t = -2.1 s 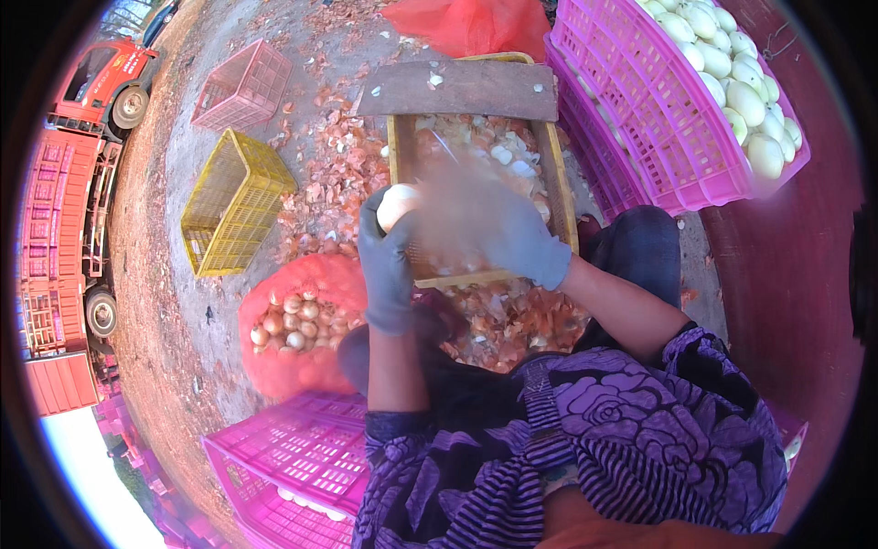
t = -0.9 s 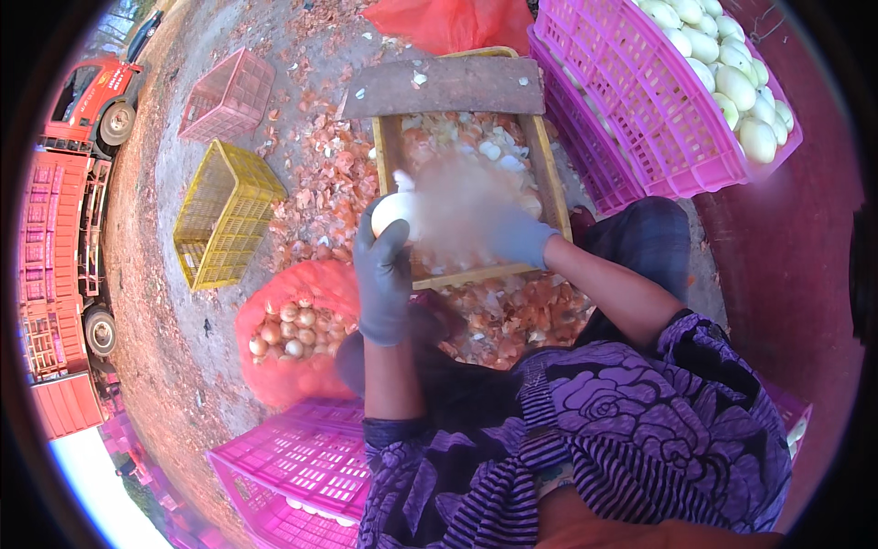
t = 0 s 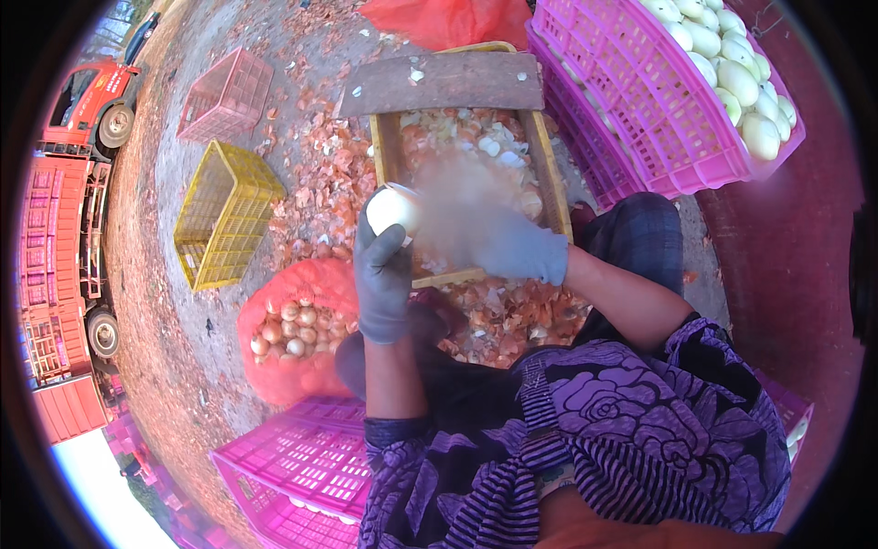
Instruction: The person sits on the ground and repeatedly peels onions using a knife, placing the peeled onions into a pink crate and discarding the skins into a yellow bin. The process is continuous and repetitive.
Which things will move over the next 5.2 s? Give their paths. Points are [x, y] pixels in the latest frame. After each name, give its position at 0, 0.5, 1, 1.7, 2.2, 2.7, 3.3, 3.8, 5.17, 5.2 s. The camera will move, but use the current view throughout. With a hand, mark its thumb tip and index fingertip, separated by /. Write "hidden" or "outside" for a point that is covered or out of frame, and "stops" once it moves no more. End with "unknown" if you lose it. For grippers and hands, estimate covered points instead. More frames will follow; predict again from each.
curved peeling knife: [414, 200] [414, 208] [415, 215] [460, 145] [485, 138] [456, 144] [450, 148] [460, 144] hidden hidden
white onion: [391, 211] [364, 209] [374, 217] [406, 215] [407, 219] [419, 212] [410, 213] [380, 212] [320, 239] [301, 252]
left hand: [398, 227]/[398, 190] [364, 214]/[361, 191] [401, 208]/[363, 198] [415, 222]/[405, 190] [407, 211]/[422, 193] [402, 208]/[422, 192] [429, 211]/[406, 188] [341, 214]/[373, 192] [279, 265]/[304, 226] [261, 282]/[282, 240]
right hand: [450, 240]/[427, 202] [474, 261]/[451, 216] [462, 245]/[441, 198] [444, 198]/[433, 192] [458, 172]/[451, 165] [448, 192]/[444, 148] [446, 218]/[433, 192] [475, 194]/[468, 153] [465, 238]/[452, 207] [468, 237]/[453, 206]

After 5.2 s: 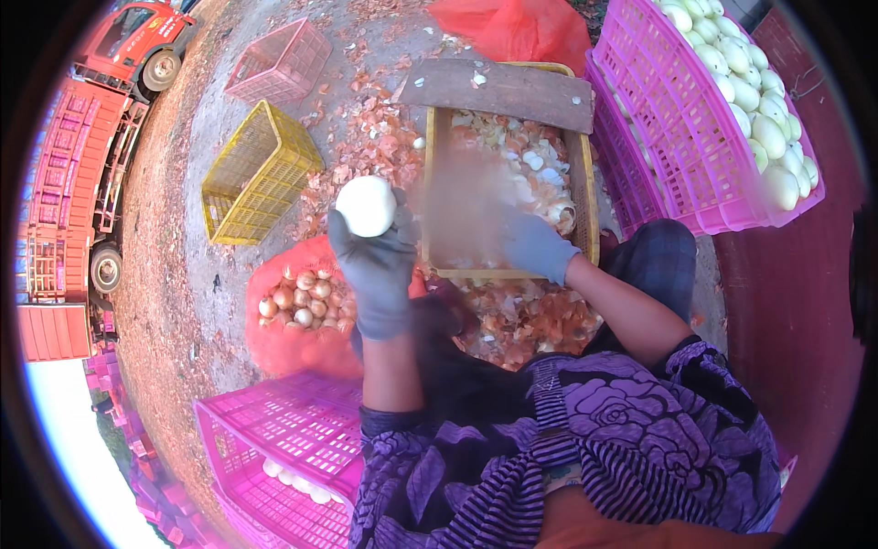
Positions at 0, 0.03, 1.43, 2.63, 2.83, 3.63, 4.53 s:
curved peeling knife: hidden hidden [535, 229] hidden hidden hidden [560, 150]
white onion: [366, 206] [346, 213] hidden hidden hidden hidden hidden
pale yellow onion: hidden hidden [347, 288] [456, 189] [466, 186] [455, 199] [497, 212]
left hand: [321, 221]/[352, 191] [299, 232]/[329, 198] [337, 288]/[340, 286] [446, 177]/[468, 162] [452, 174]/[476, 165] [453, 190]/[453, 182] [515, 218]/[499, 189]
right hand: [497, 240]/[490, 209] [501, 239]/[492, 208] [543, 254]/[538, 225] [531, 241]/[520, 200] [530, 245]/[517, 208] [504, 252]/[497, 252] [528, 196]/[522, 197]

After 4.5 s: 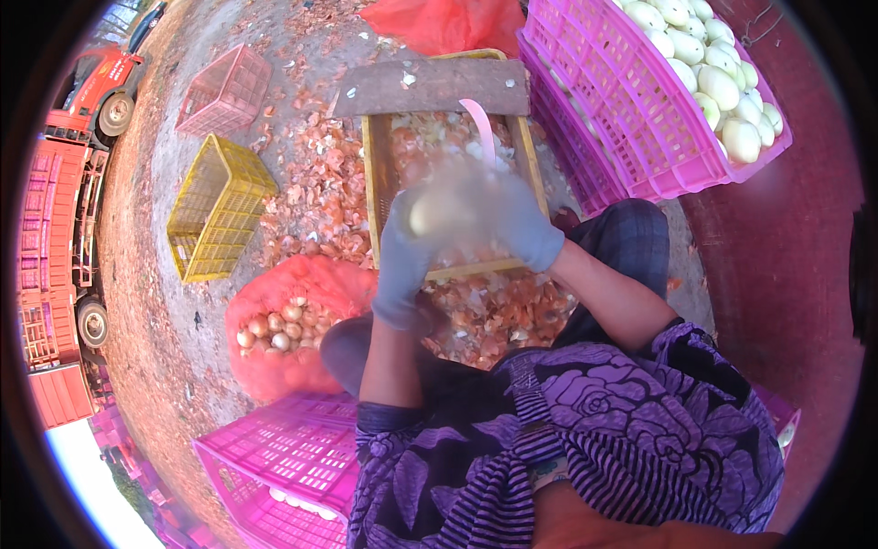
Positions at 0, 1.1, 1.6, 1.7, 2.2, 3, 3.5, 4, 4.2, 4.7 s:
curved peeling knife: [484, 140] hidden [358, 195] [408, 170] [397, 193] [406, 171] [412, 157] [398, 201] hidden hidden
pale yellow onion: [431, 214] [399, 201] [382, 206] [382, 196] [396, 202] [383, 216] [393, 207] [374, 215] [357, 212] [379, 216]
left hand: [448, 218]/[431, 190] [396, 200]/[400, 185] [365, 202]/[384, 180] [363, 192]/[390, 171] [384, 202]/[404, 186] [363, 208]/[391, 195] [415, 215]/[382, 187] [386, 219]/[373, 193] [362, 214]/[351, 191] [404, 217]/[364, 201]
right hand: [458, 193]/[454, 195] [438, 384]/[379, 352] [427, 234]/[404, 180] [446, 214]/[431, 170] [442, 227]/[425, 185] [464, 236]/[451, 208] [412, 216]/[400, 178] [455, 251]/[433, 215] [470, 268]/[458, 243] [462, 241]/[443, 207]

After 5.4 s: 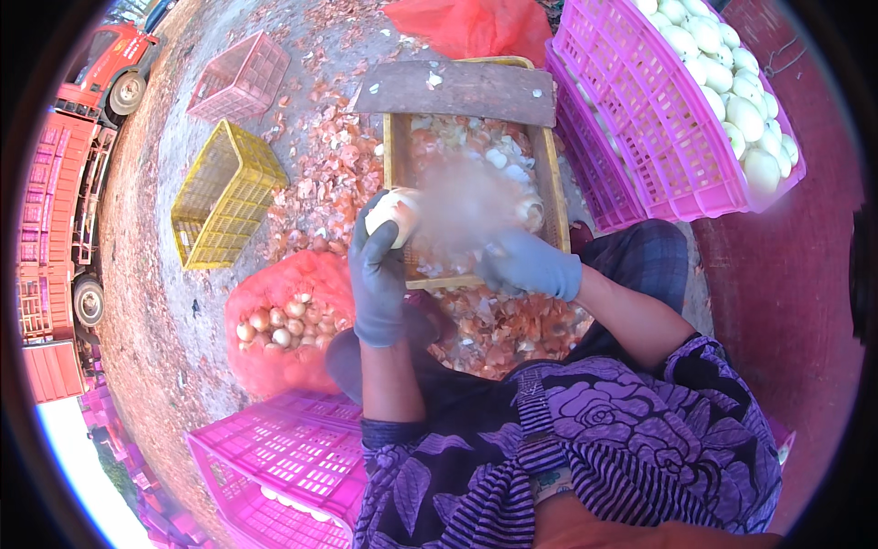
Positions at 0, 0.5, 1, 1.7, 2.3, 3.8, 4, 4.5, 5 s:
curved peeling knife: hidden [485, 142] [467, 156] hidden hidden [556, 164] [563, 165] [499, 136] [475, 130]
pale yellow onion: [394, 217] [430, 212] [412, 210] [397, 213] [391, 214] [441, 193] [439, 195] [444, 163] [461, 192]
left hand: [393, 225]/[396, 191] [432, 225]/[424, 194] [398, 209]/[423, 194] [400, 212]/[399, 204] [372, 211]/[395, 196] [435, 190]/[422, 177] [450, 202]/[434, 187] [460, 172]/[445, 153] [471, 201]/[472, 166]
right hand: [468, 260]/[457, 244] [464, 209]/[451, 187] [482, 211]/[475, 182] [469, 259]/[472, 249] [472, 252]/[449, 230] [532, 194]/[525, 163] [541, 204]/[532, 170] [505, 210]/[509, 167] [466, 197]/[461, 166]

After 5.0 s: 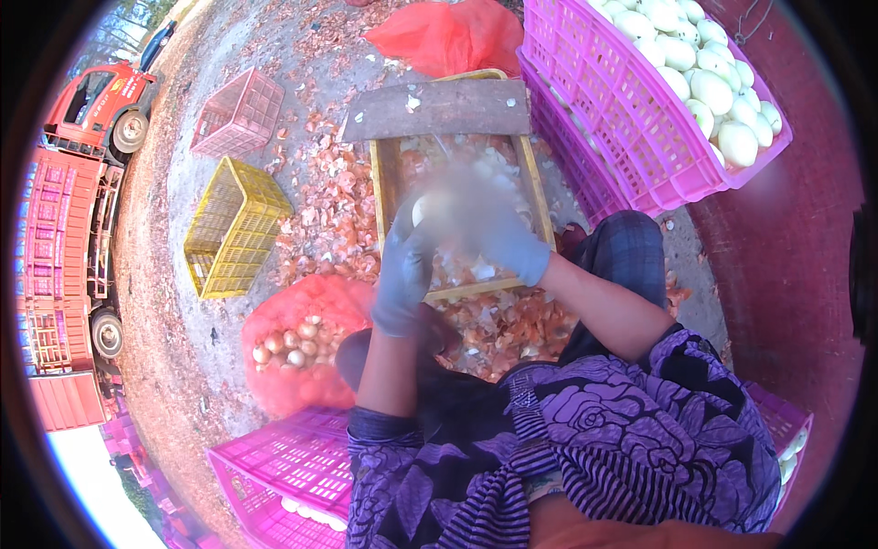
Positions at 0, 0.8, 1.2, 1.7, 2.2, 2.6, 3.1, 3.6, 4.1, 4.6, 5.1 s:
curved peeling knife: [443, 151] hidden hidden hidden hidden hidden hidden hidden [415, 231] [431, 195] [447, 162]
pale yellow onion: [428, 213] [411, 222] [392, 215] [396, 216] [397, 219] [397, 215] [393, 219] [390, 222] [393, 226] [394, 231] [404, 233]
left hand: [437, 220]/[439, 187] [443, 225]/[410, 203] [385, 225]/[391, 204] [403, 218]/[391, 207] [413, 222]/[383, 209] [388, 223]/[396, 204] [415, 216]/[386, 204] [380, 222]/[389, 209] [382, 225]/[400, 212] [393, 229]/[405, 215] [390, 231]/[410, 214]
right hand: [441, 215]/[435, 186] [466, 248]/[452, 212] [463, 246]/[457, 216] [466, 269]/[447, 229] [460, 266]/[443, 256] [452, 262]/[439, 254] [455, 271]/[448, 246] [453, 269]/[435, 255] [443, 271]/[433, 233] [443, 248]/[432, 229] [426, 224]/[428, 189]

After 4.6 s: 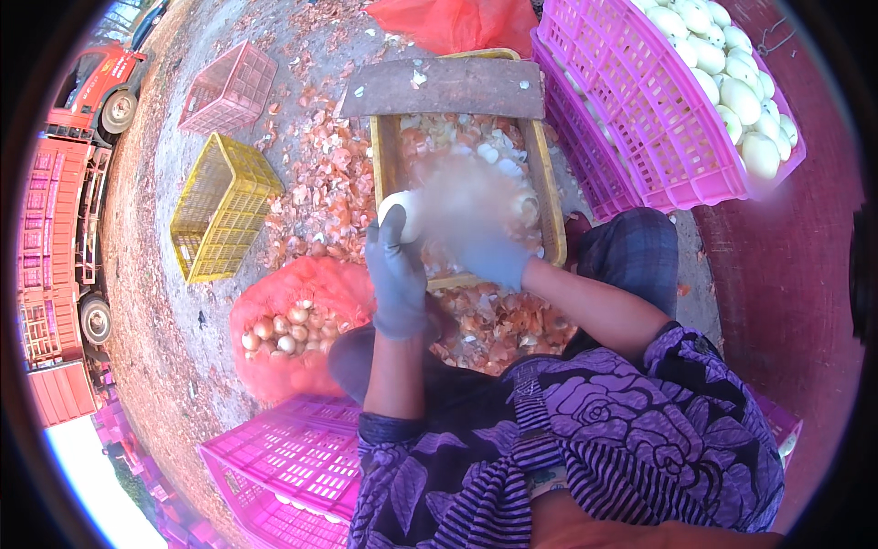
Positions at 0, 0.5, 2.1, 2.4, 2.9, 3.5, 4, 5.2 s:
curved peeling knife: [441, 178] [459, 143] hidden hidden hidden [405, 234] hidden [512, 196]
pale yellow onion: [401, 215] [412, 218] [396, 218] [379, 227] [387, 222] [390, 236] [383, 235] hidden
left hand: [400, 214]/[412, 199] [397, 216]/[418, 197] [393, 210]/[397, 196] [348, 220]/[380, 203] [393, 217]/[382, 204] [386, 221]/[385, 213] [396, 230]/[373, 211] [319, 326]/[308, 328]
right hand: [449, 234]/[437, 213] [434, 208]/[437, 171] [468, 235]/[454, 201] [455, 263]/[433, 224] [456, 274]/[435, 266] [452, 258]/[449, 254] [458, 239]/[448, 226] [511, 224]/[510, 213]

